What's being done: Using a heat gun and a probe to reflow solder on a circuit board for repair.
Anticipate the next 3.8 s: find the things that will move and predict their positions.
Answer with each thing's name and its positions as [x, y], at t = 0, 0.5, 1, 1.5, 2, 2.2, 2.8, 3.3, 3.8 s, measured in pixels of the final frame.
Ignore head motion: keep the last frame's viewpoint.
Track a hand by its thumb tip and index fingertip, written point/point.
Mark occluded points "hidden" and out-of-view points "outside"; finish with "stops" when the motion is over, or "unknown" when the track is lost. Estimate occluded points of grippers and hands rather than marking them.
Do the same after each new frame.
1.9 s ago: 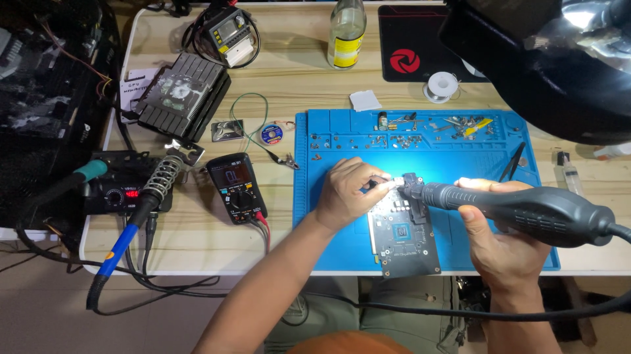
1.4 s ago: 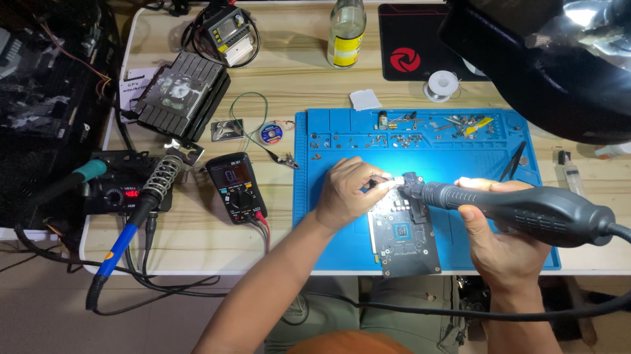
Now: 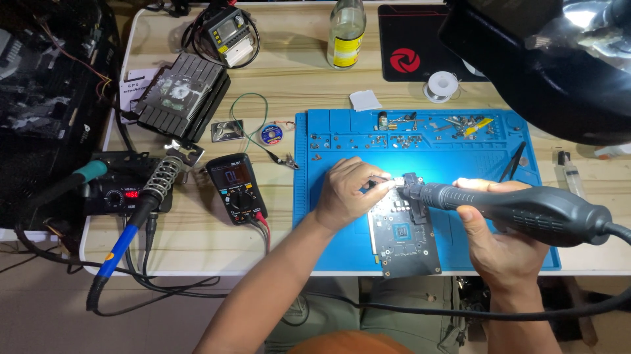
black hot air gun: [518, 208] [519, 210] [517, 211] [512, 213] [514, 214] [513, 213] [496, 212] [505, 211] [538, 241]
thin metal probe with blue handle: [374, 182] [361, 165] [363, 167] [369, 185] [372, 187] [358, 165] [362, 165] [358, 158] [360, 150]
left hand: [388, 183]/[387, 179] [377, 167]/[372, 165] [374, 171]/[368, 167] [386, 183]/[383, 177] [386, 184]/[382, 178] [371, 167]/[366, 165] [376, 166]/[371, 164] [370, 158]/[348, 178] [367, 154]/[367, 145]
right hand: [463, 206]/[487, 189] [464, 205]/[487, 190] [463, 208]/[490, 190] [457, 210]/[484, 194] [458, 209]/[482, 194] [459, 207]/[478, 193] [467, 212]/[471, 197] [477, 211]/[483, 199] [524, 254]/[554, 231]

